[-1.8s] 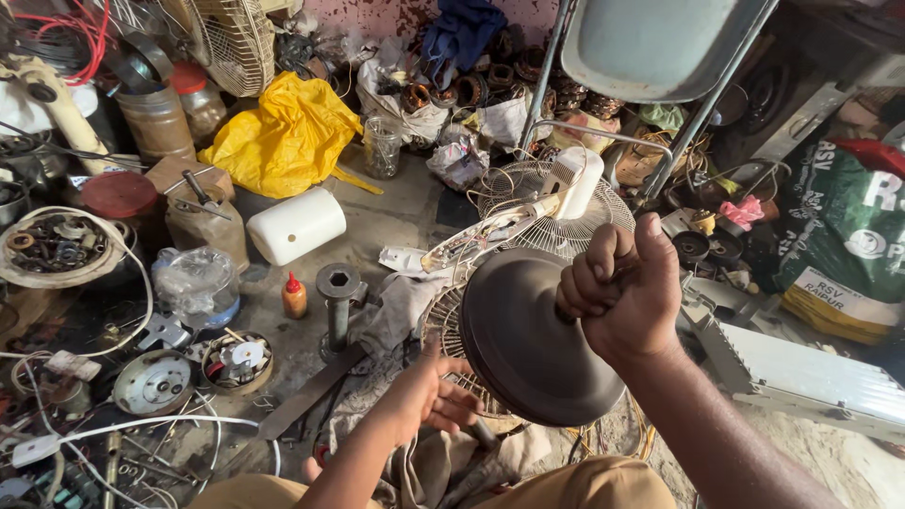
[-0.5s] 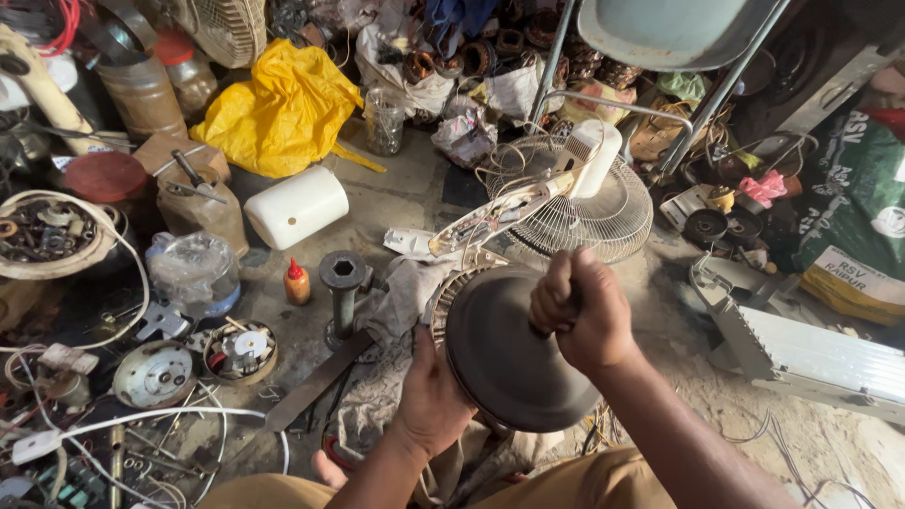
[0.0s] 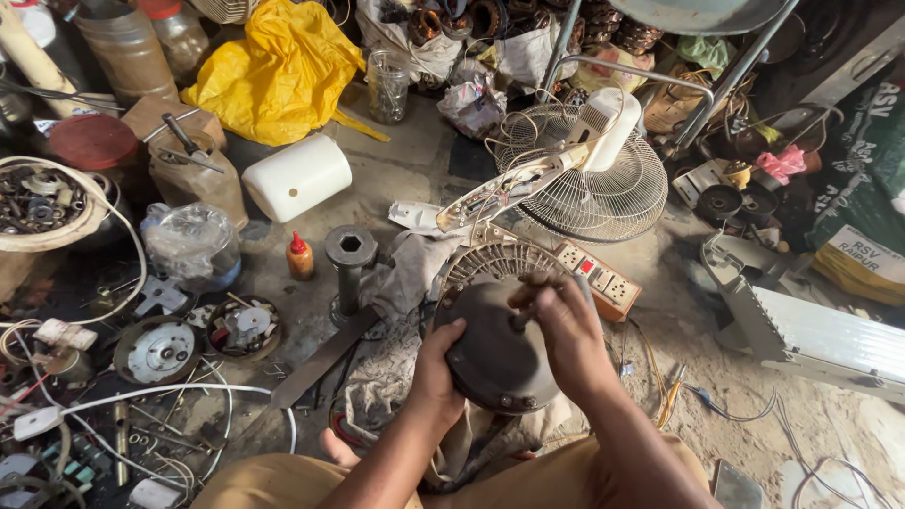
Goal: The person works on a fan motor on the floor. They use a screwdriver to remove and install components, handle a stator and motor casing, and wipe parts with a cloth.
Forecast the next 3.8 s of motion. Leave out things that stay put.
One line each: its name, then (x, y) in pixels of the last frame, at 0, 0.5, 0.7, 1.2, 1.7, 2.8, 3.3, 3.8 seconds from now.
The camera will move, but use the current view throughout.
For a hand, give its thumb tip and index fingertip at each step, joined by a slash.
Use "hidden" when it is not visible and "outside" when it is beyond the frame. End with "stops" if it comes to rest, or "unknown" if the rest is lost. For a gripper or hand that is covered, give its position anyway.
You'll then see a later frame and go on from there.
dark round ceiling fan motor: (502, 344) (497, 346) (496, 349) (498, 350) (499, 304) (493, 295) stops
left hand: (458, 323)/(475, 314) (460, 330)/(462, 304) (454, 328)/(457, 302) (451, 327)/(460, 306) (459, 291)/(447, 278) (450, 293)/(435, 271) stops
right hand: (549, 295)/(536, 287) (516, 298)/(538, 302) (525, 314)/(536, 284) (526, 313)/(533, 301) (529, 279)/(526, 265) (508, 277)/(515, 262) (506, 272)/(519, 267) (508, 271)/(526, 272)

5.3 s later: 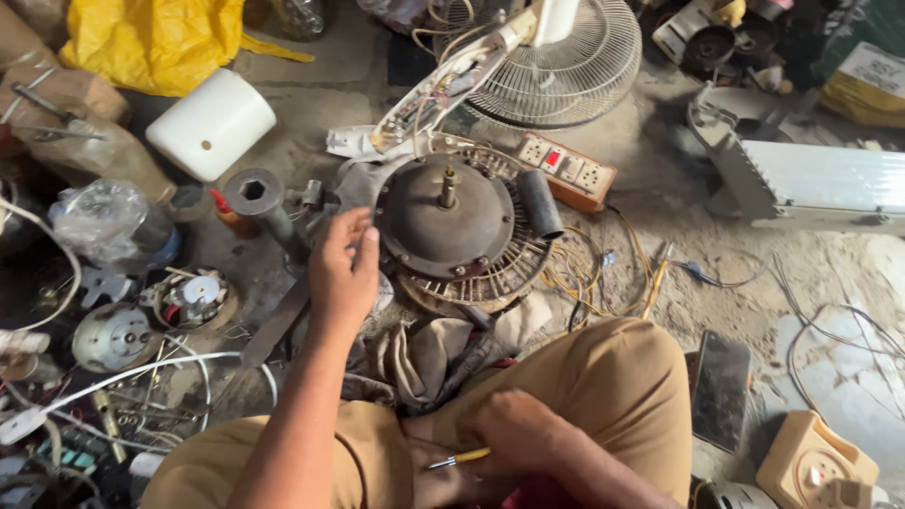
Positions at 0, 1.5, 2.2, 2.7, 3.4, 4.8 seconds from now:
green-handled screwdriver: (467, 455) (544, 167) (541, 176) (541, 170) (526, 176) (540, 165)
left hand: (375, 234)/(367, 212) (519, 216)/(511, 208) (512, 222)/(514, 203) (514, 222)/(516, 200) (507, 228)/(513, 187) (439, 281)/(438, 269)
right hand: (472, 459)/(467, 438) (531, 160)/(539, 122) (530, 153)/(534, 133) (585, 89)/(548, 121) (512, 155)/(518, 146) (558, 150)/(565, 111)

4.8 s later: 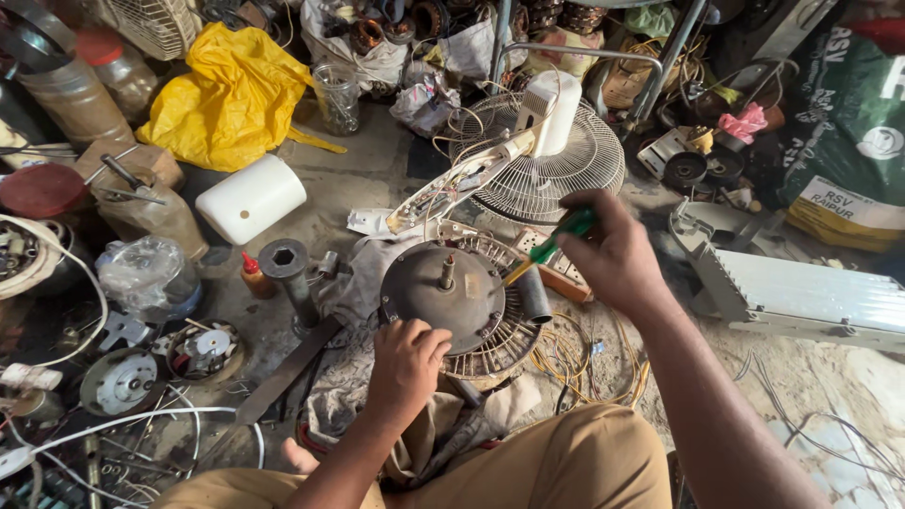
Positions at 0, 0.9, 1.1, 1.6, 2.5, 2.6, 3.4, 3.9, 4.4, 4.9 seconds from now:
green-handled screwdriver: (544, 249) (523, 236) (519, 236) (521, 232) (514, 229) (513, 226) (522, 234) (527, 229) (517, 215) (517, 214)
left hand: (447, 347)/(446, 335) (448, 343)/(431, 343) (448, 342)/(436, 340) (456, 341)/(431, 338) (447, 325)/(431, 324) (425, 313)/(420, 311) (475, 352)/(486, 309) (468, 340)/(465, 333) (483, 343)/(467, 336) (434, 294)/(438, 298)
right hand: (560, 238)/(566, 206) (530, 191)/(522, 208) (539, 178)/(520, 178) (510, 216)/(502, 204) (505, 212)/(506, 207) (503, 216)/(485, 202) (527, 227)/(514, 210) (541, 223)/(536, 195) (532, 210)/(526, 181) (523, 203)/(530, 182)

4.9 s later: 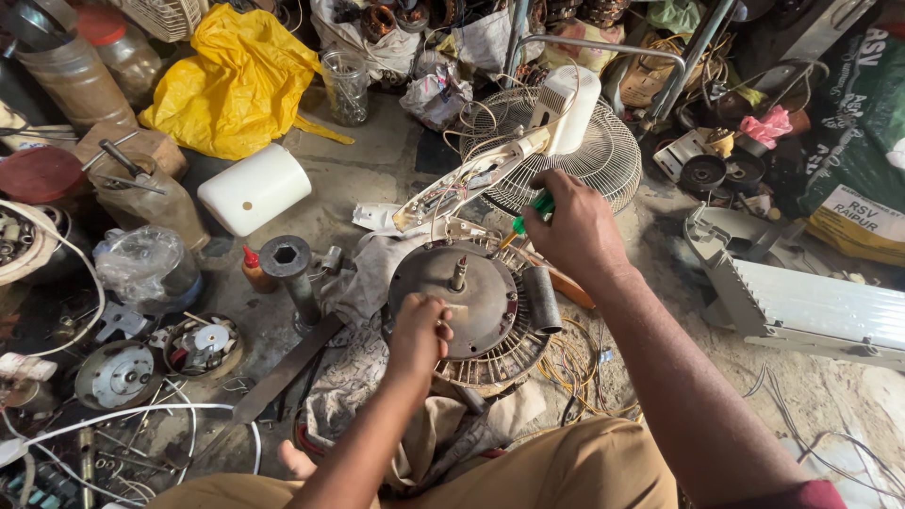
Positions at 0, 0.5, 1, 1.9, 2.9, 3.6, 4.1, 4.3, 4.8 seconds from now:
green-handled screwdriver: (522, 222) (534, 220) (539, 219) (506, 213) (502, 209) (503, 208) (540, 210) (528, 220) (501, 244)
left hand: (433, 301)/(437, 305) (454, 282)/(433, 265) (467, 280)/(448, 281) (476, 281)/(448, 258) (462, 279)/(456, 268) (470, 274)/(444, 269) (463, 277)/(455, 265) (470, 275)/(449, 266) (466, 279)/(450, 259)
right hand: (529, 211)/(537, 188) (536, 197)/(575, 199) (540, 192)/(583, 207) (544, 147)/(508, 168) (504, 194)/(496, 179) (503, 198)/(514, 178) (534, 184)/(531, 164) (483, 252)/(502, 238) (486, 255)/(491, 244)

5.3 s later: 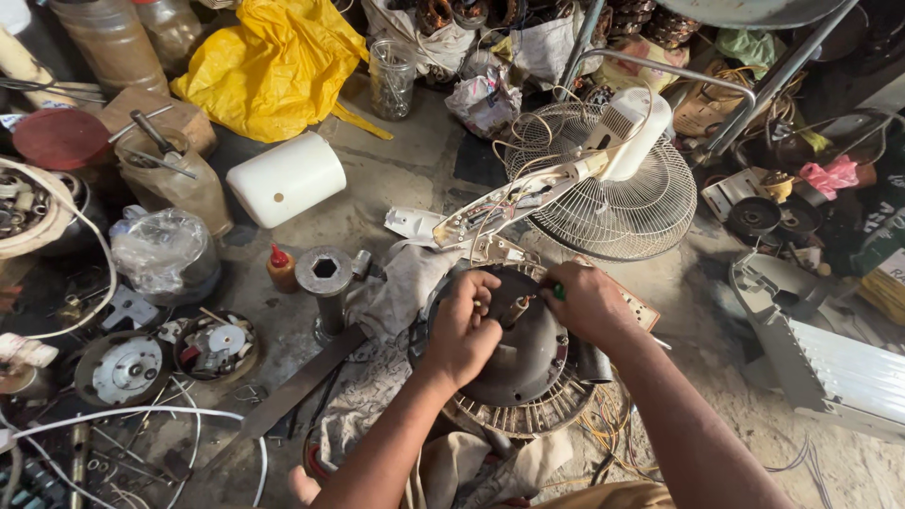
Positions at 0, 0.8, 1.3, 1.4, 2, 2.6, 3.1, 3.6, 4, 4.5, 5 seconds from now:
dark round ceiling fan motor: (502, 335) (497, 344) (497, 344) (497, 344) (497, 344) (496, 344) (498, 341) (515, 341) (517, 342) (512, 355) (513, 349)
green-handled screwdriver: (560, 293) (592, 293) (489, 499) (479, 495) (446, 507) stops
short dark metal pipe: (591, 361) (591, 361) (591, 361) (591, 361) (591, 361) (591, 361) (601, 344) (609, 330) (706, 337) (567, 335) (693, 316)
left hand: (493, 322)/(494, 289) (414, 292)/(425, 289) (317, 378)/(327, 368) (301, 358)/(304, 354) (309, 346)/(310, 338) (412, 367)/(415, 355) (460, 364)/(446, 311) (548, 324)/(505, 252) (556, 320)/(517, 257) (554, 336)/(513, 264) (552, 339)/(511, 261)
right hand: (546, 297)/(545, 283) (554, 300)/(559, 282) outside/(391, 494) outside/(385, 507) (481, 449)/(485, 424) (525, 286)/(532, 288) (553, 294)/(540, 301) (591, 348)/(616, 336) (644, 344)/(739, 294) (560, 364)/(591, 289) (623, 347)/(692, 278)

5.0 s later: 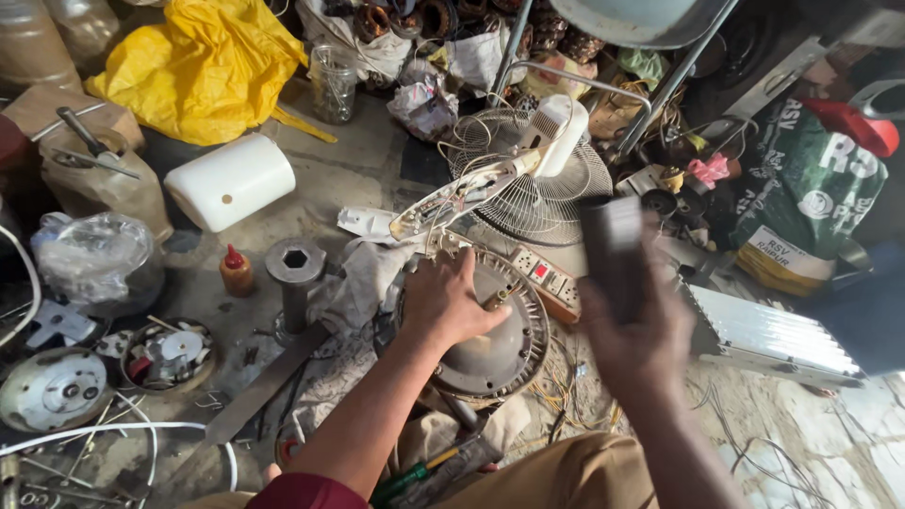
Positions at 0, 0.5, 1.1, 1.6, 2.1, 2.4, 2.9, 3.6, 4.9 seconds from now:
dark round ceiling fan motor: (471, 325) (466, 331) (467, 322) (467, 324) (469, 324) (469, 321) (472, 325) (478, 326) (473, 304)
short dark metal pipe: (614, 257) (658, 255) (559, 272) (596, 224) (562, 293) (636, 221) (522, 286) (544, 297) (602, 364)
left hand: (505, 313)/(465, 248) (502, 310)/(457, 243) (504, 314)/(460, 251) (502, 311)/(457, 252) (509, 306)/(463, 242) (511, 302)/(465, 239) (507, 309)/(470, 257) (516, 310)/(479, 253) (483, 259)/(442, 243)
right hand: (565, 299)/(611, 238) (605, 284)/(691, 234) (538, 292)/(571, 233) (560, 270)/(610, 212) (535, 282)/(545, 234) (583, 263)/(649, 211) (535, 297)/(550, 248) (541, 312)/(544, 279) (587, 393)/(612, 349)

